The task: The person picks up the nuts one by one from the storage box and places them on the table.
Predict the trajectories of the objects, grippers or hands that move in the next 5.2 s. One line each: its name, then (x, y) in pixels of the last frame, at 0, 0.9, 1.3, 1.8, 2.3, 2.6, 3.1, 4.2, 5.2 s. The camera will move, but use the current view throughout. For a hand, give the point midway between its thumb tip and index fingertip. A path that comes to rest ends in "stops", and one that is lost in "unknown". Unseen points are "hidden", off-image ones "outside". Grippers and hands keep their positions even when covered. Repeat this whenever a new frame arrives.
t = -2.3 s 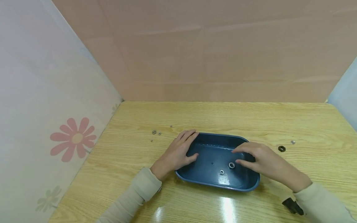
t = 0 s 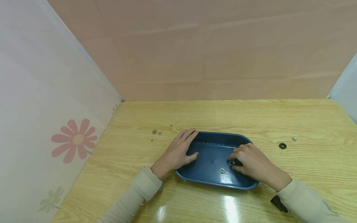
large silver hex nut: (232, 163) (230, 161) (230, 158) (231, 156) (238, 143) (242, 138) (248, 132) (258, 126) (267, 127)
right hand: (234, 167) (233, 165) (233, 163) (234, 160) (241, 147) (245, 141) (252, 135) (262, 127) (269, 128)

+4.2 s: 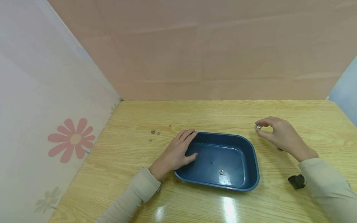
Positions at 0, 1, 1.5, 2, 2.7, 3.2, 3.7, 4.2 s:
large silver hex nut: (258, 127) (266, 128) stops
right hand: (262, 128) (269, 129) (270, 131) (271, 131) (268, 130) (261, 132) (250, 140) (238, 149)

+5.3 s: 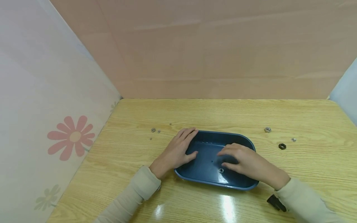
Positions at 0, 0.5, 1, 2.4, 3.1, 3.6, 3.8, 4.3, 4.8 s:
small silver hex nut: (221, 170) (221, 170) (221, 170) (220, 163) (229, 153) (242, 146) (244, 145) (253, 144) (266, 144)
right hand: (224, 162) (222, 168) (222, 171) (222, 166) (231, 158) (245, 149) (248, 149) (258, 147) (270, 146)

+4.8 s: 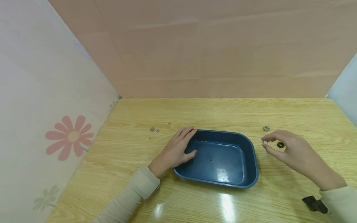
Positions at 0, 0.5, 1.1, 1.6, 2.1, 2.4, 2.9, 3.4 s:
small silver hex nut: (264, 142) (279, 142) (296, 147) (303, 152) (303, 153) (303, 155) (303, 155) hidden
right hand: (269, 145) (283, 144) (299, 149) (308, 154) (308, 155) stops

